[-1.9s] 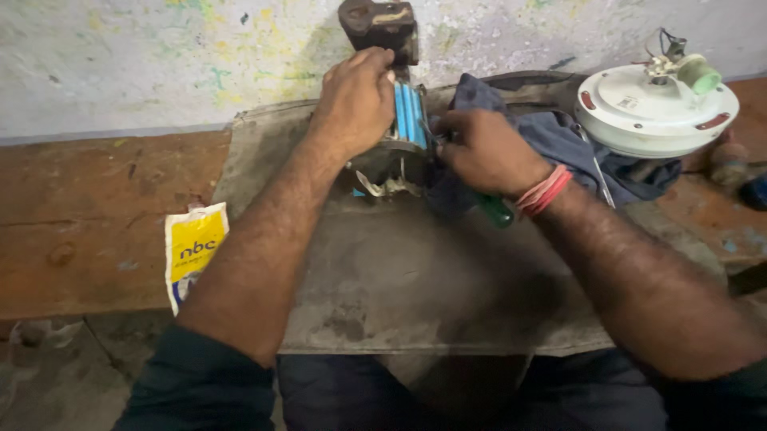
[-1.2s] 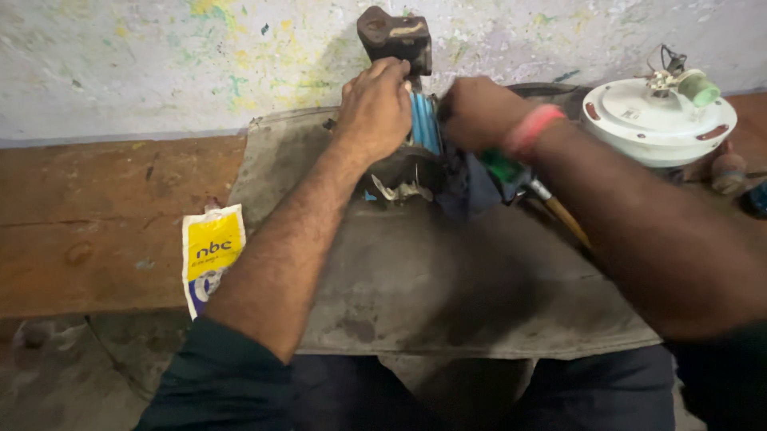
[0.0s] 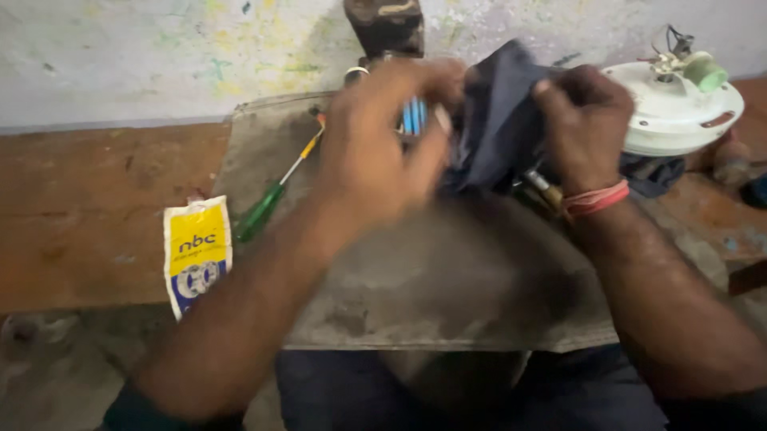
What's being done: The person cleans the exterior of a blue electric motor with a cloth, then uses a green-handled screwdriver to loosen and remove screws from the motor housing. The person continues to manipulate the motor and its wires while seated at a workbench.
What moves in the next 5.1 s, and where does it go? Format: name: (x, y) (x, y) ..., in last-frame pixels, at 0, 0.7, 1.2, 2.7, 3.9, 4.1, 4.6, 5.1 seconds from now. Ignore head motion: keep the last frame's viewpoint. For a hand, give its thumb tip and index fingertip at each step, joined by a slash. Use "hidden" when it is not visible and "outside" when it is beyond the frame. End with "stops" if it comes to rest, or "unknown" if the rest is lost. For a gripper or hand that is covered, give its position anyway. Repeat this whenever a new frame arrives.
dark blue-grey cloth: (503, 120) (462, 137) (467, 143) (474, 170) (465, 168) (472, 182) (475, 176) (464, 176)
left hand: (427, 141)/(442, 104) (402, 70)/(407, 54) (403, 68)/(407, 53) (404, 67)/(411, 56) (398, 65)/(406, 59) (398, 68)/(407, 62) (397, 62)/(405, 56) (402, 63)/(412, 55)
right hand: (542, 85)/(547, 92) (474, 98)/(481, 79) (508, 92)/(511, 85) (432, 97)/(435, 83) (426, 79)/(425, 71) (433, 121)/(434, 116) (439, 121)/(431, 112) (447, 102)/(446, 95)

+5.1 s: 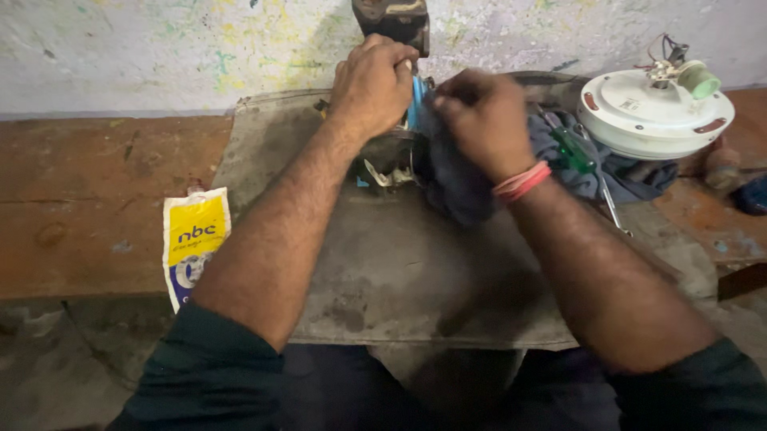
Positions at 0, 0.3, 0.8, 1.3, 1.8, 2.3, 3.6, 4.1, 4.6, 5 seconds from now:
dark blue-grey cloth: (461, 177) (461, 182) (465, 186) (457, 184) (462, 170) (466, 169) (468, 189) (471, 192) (467, 184) (465, 183)
left hand: (404, 64)/(414, 57) (408, 65)/(416, 57) (403, 63)/(412, 58) (402, 67)/(411, 60) (405, 68)/(407, 45) stops
right hand: (446, 104)/(446, 97) (429, 100)/(427, 92) (438, 135)/(430, 129) (438, 104)/(437, 95) (417, 76)/(417, 73) (420, 76)/(421, 71) (439, 115)/(428, 111) (441, 127)/(430, 121) (427, 112)/(418, 103) (444, 99)/(443, 95)

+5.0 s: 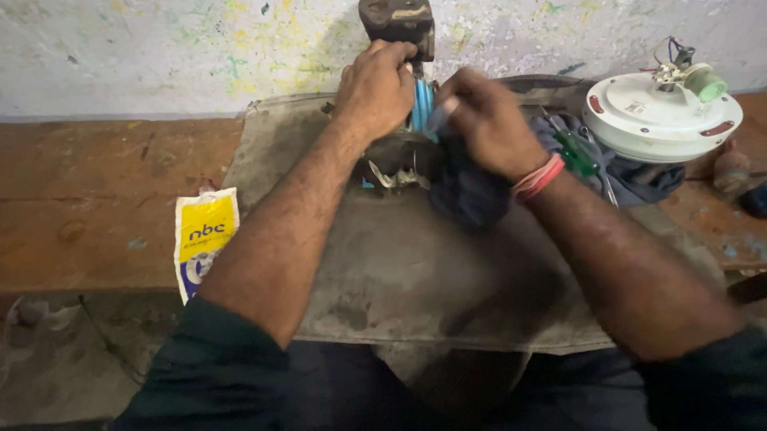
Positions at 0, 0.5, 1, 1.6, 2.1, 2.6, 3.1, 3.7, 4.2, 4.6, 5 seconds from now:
dark blue-grey cloth: (471, 186) (455, 189) (483, 187) (475, 190) (466, 174) (464, 176) (467, 168) (468, 164) (471, 165) (475, 183) (471, 189)
right hand: (451, 103)/(450, 99) (424, 99)/(427, 91) (440, 122)/(431, 112) (439, 124)/(432, 115) (425, 81)/(426, 75) (424, 99)/(423, 87) (418, 76)/(421, 68) (417, 65)/(421, 56) (418, 72)/(422, 67) (429, 106)/(435, 98) (434, 112)/(437, 105)

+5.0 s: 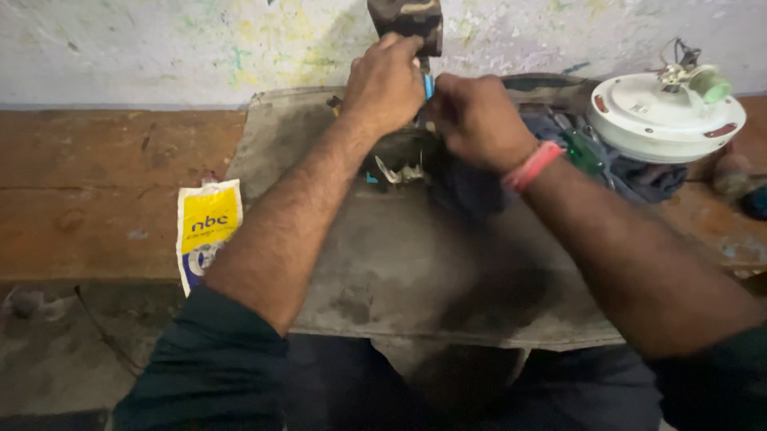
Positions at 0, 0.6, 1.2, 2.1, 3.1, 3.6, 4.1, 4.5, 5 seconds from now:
blue electric motor: (411, 126) (411, 117) (407, 119) (349, 108) (343, 107) (366, 105) (361, 98) (366, 101) (352, 103)
dark blue-grey cloth: (472, 187) (476, 179) (474, 159) (442, 165) (497, 160) (487, 161) (487, 161) (487, 161) (478, 148)
large green-handled screwdriver: (574, 144) (574, 144) (574, 144) (574, 144) (574, 144) (583, 146) (486, 142) (575, 137) (526, 146)
left hand: (413, 63)/(418, 39) (408, 62)/(415, 39) (437, 77)/(408, 40) (325, 64)/(308, 49) (300, 58)/(294, 39) (335, 53)/(324, 35) (356, 52)/(329, 29) (367, 54)/(334, 32) (311, 55)/(306, 36)
right hand: (437, 109)/(440, 102) (437, 116)/(436, 105) (503, 90)/(515, 76) (438, 116)/(456, 94) (403, 121)/(400, 113) (582, 164)/(605, 139) (471, 152)/(487, 143) (490, 129)/(492, 130) (499, 123)/(509, 124)

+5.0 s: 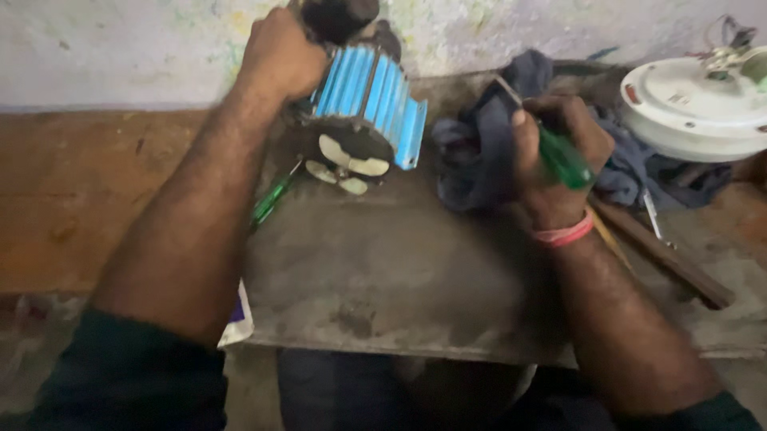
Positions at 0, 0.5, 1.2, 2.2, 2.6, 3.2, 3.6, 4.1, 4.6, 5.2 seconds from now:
blue electric motor: (358, 96) (356, 98) (361, 97) (361, 94) (364, 94) (366, 93) stops
dark blue-grey cloth: (491, 144) (550, 136) stops
large green-handled screwdriver: (545, 141) (449, 199) (436, 160) (448, 179) (446, 175) (464, 125) (469, 119) (479, 166) (493, 172) (459, 163)
left hand: (314, 46)/(309, 25) (308, 49)/(303, 28) (322, 45)/(316, 19) (314, 49)/(301, 39) (318, 47)/(311, 34) (327, 46)/(316, 23) (330, 44)/(320, 15) (343, 39)/(328, 21) (326, 46)/(319, 16) (336, 45)/(323, 20)
right hand: (515, 116)/(526, 117) (424, 187)/(435, 178) (411, 147)/(424, 144) (423, 141)/(434, 141) (423, 139)/(436, 139) (435, 117)/(441, 120) (435, 118)/(442, 113) (447, 146)/(452, 145) (466, 154)/(465, 153) (504, 180)/(480, 125)

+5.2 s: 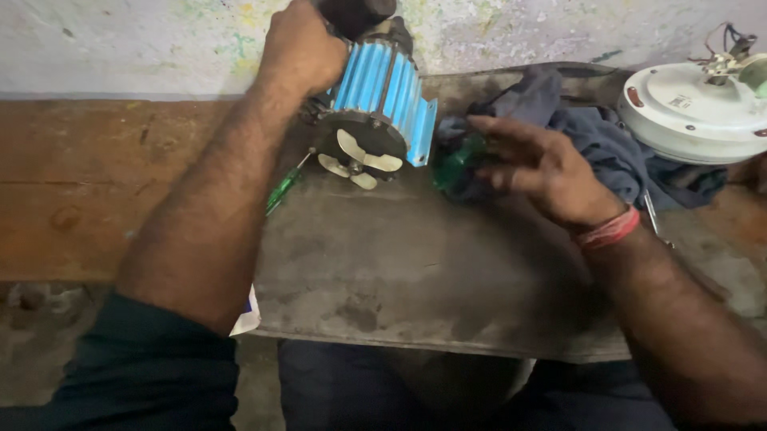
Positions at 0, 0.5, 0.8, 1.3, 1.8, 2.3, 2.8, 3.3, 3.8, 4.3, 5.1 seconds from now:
blue electric motor: (373, 90) (385, 89) (383, 87) (383, 89) (379, 89) (386, 87) (385, 86) (378, 86) (382, 88) (391, 86) (416, 106)
large green-handled screwdriver: (461, 162) (508, 114) (538, 89) (527, 83) (534, 80) (523, 52) (530, 62) (552, 108) (530, 76) (545, 96) (545, 158)
left hand: (341, 41)/(328, 16) (352, 37)/(337, 18) (347, 39)/(335, 22) (345, 38)/(336, 21) (346, 39)/(332, 25) (353, 38)/(340, 21) (349, 36)/(337, 21) (343, 37)/(329, 19) (348, 40)/(334, 21) (354, 36)/(343, 20) (419, 47)/(405, 29)
right hand: (505, 179)/(482, 124) (484, 112)/(480, 103) (489, 83)/(466, 69) (468, 88)/(472, 91) (450, 96)/(456, 96) (453, 87)/(471, 93) (457, 97)/(467, 92) (485, 110)/(473, 99) (458, 80)/(451, 75) (458, 119)/(442, 105) (479, 146)/(462, 133)

